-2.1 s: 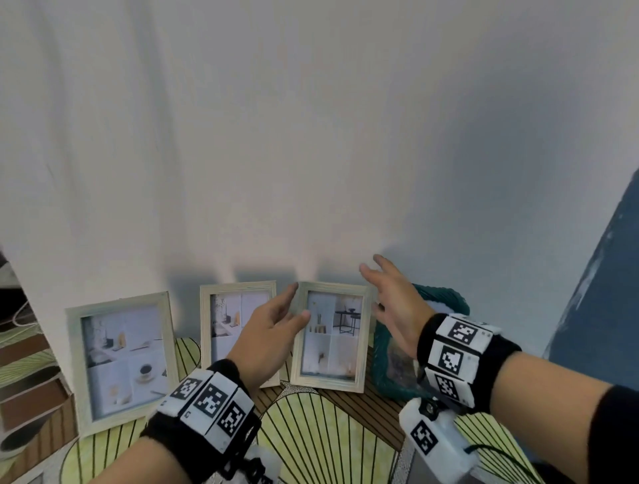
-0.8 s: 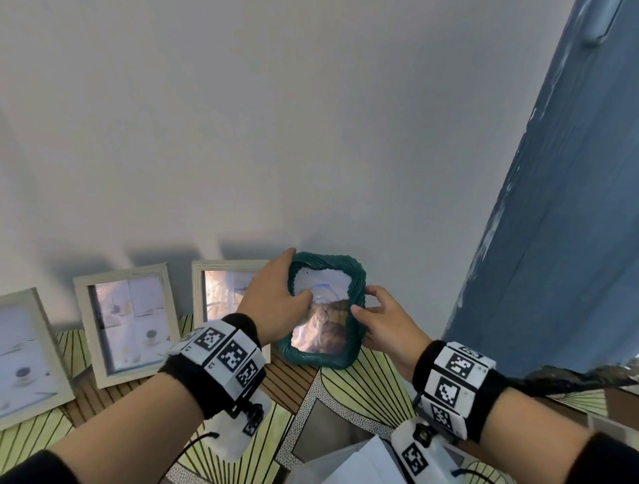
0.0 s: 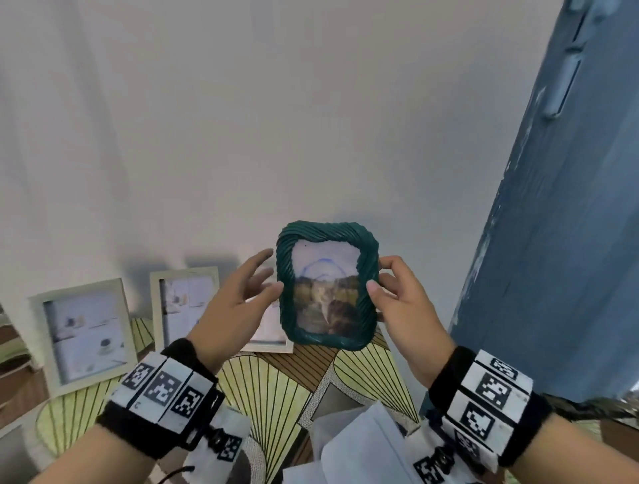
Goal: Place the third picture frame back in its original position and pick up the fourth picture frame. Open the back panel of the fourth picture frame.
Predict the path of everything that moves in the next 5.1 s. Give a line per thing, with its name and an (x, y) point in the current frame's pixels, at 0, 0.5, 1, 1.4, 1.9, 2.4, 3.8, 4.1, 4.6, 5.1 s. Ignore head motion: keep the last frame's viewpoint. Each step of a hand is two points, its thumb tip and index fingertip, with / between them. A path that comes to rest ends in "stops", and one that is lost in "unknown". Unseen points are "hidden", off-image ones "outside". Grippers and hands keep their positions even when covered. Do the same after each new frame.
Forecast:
green woven-edge picture frame: (327, 285) (216, 455) outside outside outside outside outside outside outside outside
cat photo with white back: (326, 287) outside outside outside outside hidden hidden hidden hidden hidden
left hand: (282, 279)/(276, 241) outside/(110, 423) outside outside outside outside outside outside outside outside
right hand: (371, 280)/(363, 272) (288, 426)/(269, 406) outside outside outside outside outside outside outside outside

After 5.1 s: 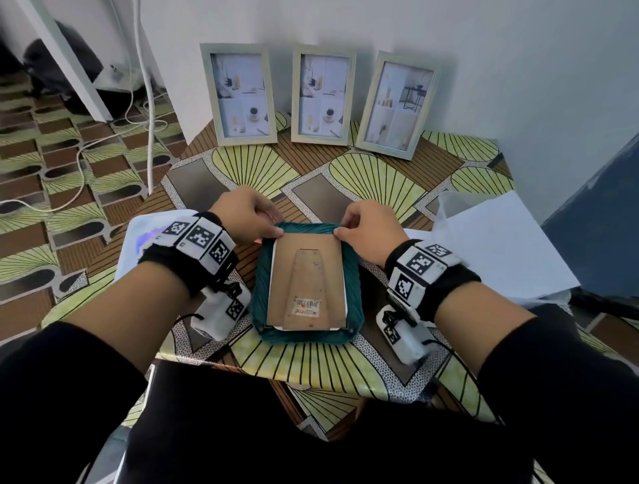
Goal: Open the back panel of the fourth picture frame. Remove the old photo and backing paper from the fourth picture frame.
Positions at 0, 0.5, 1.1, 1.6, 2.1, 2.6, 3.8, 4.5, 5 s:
green woven-edge picture frame: (308, 283) (314, 285) (315, 285) (328, 301) (325, 289) stops
brown cardboard back panel: (308, 281) (314, 283) (315, 285) (323, 280) (314, 269) (251, 237) (232, 310) (248, 308) (248, 308)
cat photo with white back: hidden hidden hidden hidden (331, 301) (331, 301) (331, 301) (334, 287) (332, 288)
left hand: (283, 232)/(284, 222) (283, 223)/(283, 225) (333, 257)/(319, 245) (333, 252)/(329, 262) (305, 243)/(329, 226) (238, 209)/(264, 192) (285, 269)/(293, 245) (312, 270)/(306, 240) (321, 277)/(306, 251)
right hand: (336, 229)/(339, 231) (336, 225)/(341, 232) (350, 269)/(343, 262) (367, 310)/(358, 277) (378, 297)/(362, 260) (358, 312)/(346, 279) (353, 314)/(350, 283) stops

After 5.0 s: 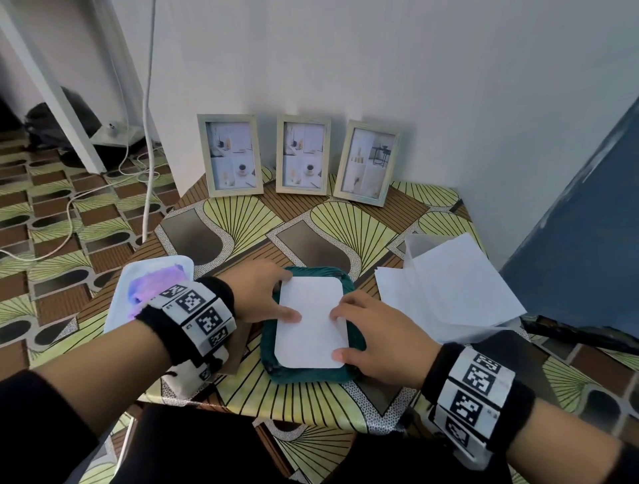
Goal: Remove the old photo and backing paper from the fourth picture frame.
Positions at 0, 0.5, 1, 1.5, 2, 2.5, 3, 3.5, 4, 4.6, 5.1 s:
green woven-edge picture frame: (310, 325) (310, 325) (309, 327) (310, 342) (313, 325) stops
brown cardboard back panel: (235, 344) (235, 344) (235, 344) (235, 344) (235, 344) (235, 344) (235, 344) (235, 344) (235, 344) (235, 344) (228, 325)
cat photo with white back: (310, 322) (310, 318) (311, 314) (301, 297) (299, 250) (398, 300) (432, 309) (438, 329) (438, 329) (438, 329) hidden
still-life photo with white back: (464, 284) (464, 284) (464, 284) (464, 284) (464, 284) (464, 284) (464, 284) (464, 284) (459, 292) (481, 279) (383, 269)
clear plastic tray: (455, 286) (455, 286) (455, 286) (455, 286) (455, 286) (460, 291) (469, 293) (463, 295) (457, 301) (458, 302) (459, 295)
left hand: (303, 315)/(289, 291) (300, 321)/(295, 271) (300, 314)/(306, 257) (284, 292)/(292, 245) (276, 240)/(269, 202) (369, 280)/(368, 246) (407, 280)/(390, 266) (434, 279)/(415, 235) (438, 301)/(438, 248) (433, 295)/(418, 236) (286, 295)/(288, 260)
right hand: (331, 351)/(328, 314) (330, 351)/(327, 313) (330, 351)/(332, 321) (328, 348)/(335, 326) (392, 282)/(387, 276) (437, 321)/(450, 342) (458, 332)/(461, 342) (483, 294)/(485, 279) (479, 295)/(489, 272) (511, 250)/(510, 252) (408, 275)/(407, 248)

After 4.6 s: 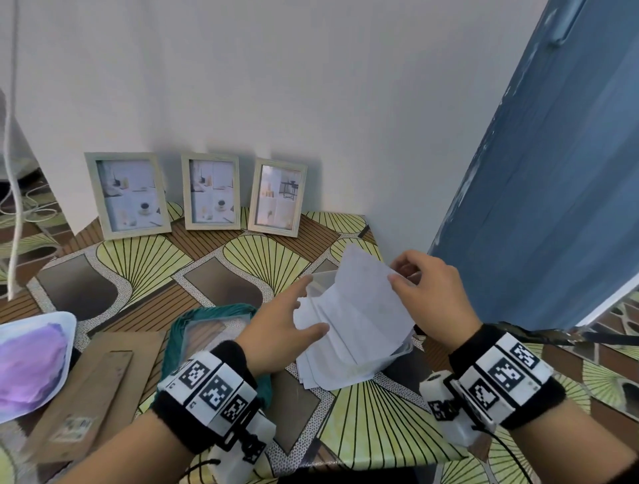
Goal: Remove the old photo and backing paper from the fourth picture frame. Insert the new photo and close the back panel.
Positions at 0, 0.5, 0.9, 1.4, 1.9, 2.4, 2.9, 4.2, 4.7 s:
green woven-edge picture frame: (214, 357) (214, 357) (214, 357) (214, 357) (214, 357) (214, 357) (224, 367) stops
brown cardboard back panel: (95, 395) (87, 383) (82, 374) (83, 382) (77, 418) (53, 400) (168, 374) (194, 367) (198, 367)
still-life photo with white back: (369, 301) (276, 305) (234, 356) (215, 365) (213, 365) (213, 366) (242, 363) (249, 357) (249, 357)
left hand: (328, 322)/(314, 267) (174, 345)/(177, 306) (151, 428)/(167, 358) (142, 419)/(146, 355) outside/(118, 418) (48, 439)/(83, 379) (193, 408)/(217, 352) (212, 413)/(235, 352) (225, 413)/(239, 347)
right hand: (391, 273)/(390, 274) (299, 307)/(295, 282) (252, 360)/(255, 325) (227, 376)/(249, 358) (225, 383)/(227, 344) (224, 387)/(226, 345) (235, 371)/(241, 341) (245, 387)/(243, 350) (249, 389)/(246, 352)

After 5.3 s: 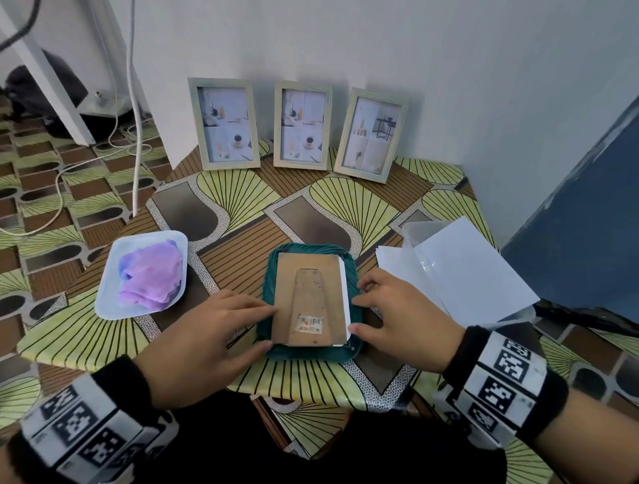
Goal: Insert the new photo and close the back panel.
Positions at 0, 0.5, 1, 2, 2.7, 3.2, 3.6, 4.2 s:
left hand: (275, 347)/(285, 306) (279, 348)/(287, 314) (282, 347)/(290, 304) (292, 259)/(292, 242) (292, 264)/(289, 247) (291, 266)/(290, 250) (290, 266)/(288, 251) (271, 291)/(270, 284)
right hand: (344, 324)/(350, 308) (340, 329)/(342, 314) (339, 330)/(343, 301) (334, 261)/(333, 248) (329, 261)/(337, 245) (328, 263)/(335, 251) (328, 263)/(335, 255) (349, 294)/(343, 284)

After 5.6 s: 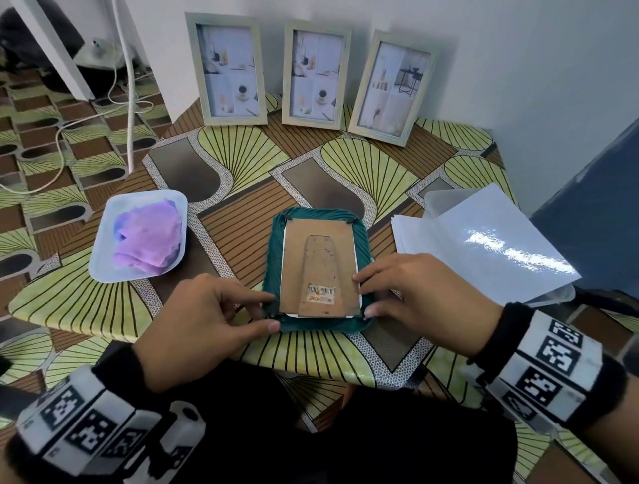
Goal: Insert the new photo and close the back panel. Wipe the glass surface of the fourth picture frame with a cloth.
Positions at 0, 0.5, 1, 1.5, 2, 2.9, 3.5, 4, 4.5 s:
green woven-edge picture frame: (318, 269) (319, 270) (319, 270) (317, 270) (301, 269) (302, 269) (286, 228) (279, 272) (284, 271)
brown cardboard back panel: (319, 268) (319, 269) (320, 268) (318, 268) (299, 267) (304, 265) hidden hidden hidden
still-life photo with white back: hidden hidden hidden hidden hidden hidden (289, 226) (279, 266) (284, 266)
left hand: (280, 329)/(281, 304) (288, 336)/(290, 306) (294, 333)/(291, 293) (294, 336)/(293, 294) (242, 315)/(258, 284) (265, 324)/(280, 261) (229, 207)/(256, 209) (225, 288)/(237, 262) (174, 256)/(166, 204)
right hand: (364, 316)/(354, 292) (366, 311)/(360, 299) (357, 312)/(364, 309) (361, 310)/(365, 319) (358, 269)/(355, 260) (382, 246)/(362, 250) (367, 193)/(341, 196) (312, 282)/(318, 228) (312, 299)/(312, 222)

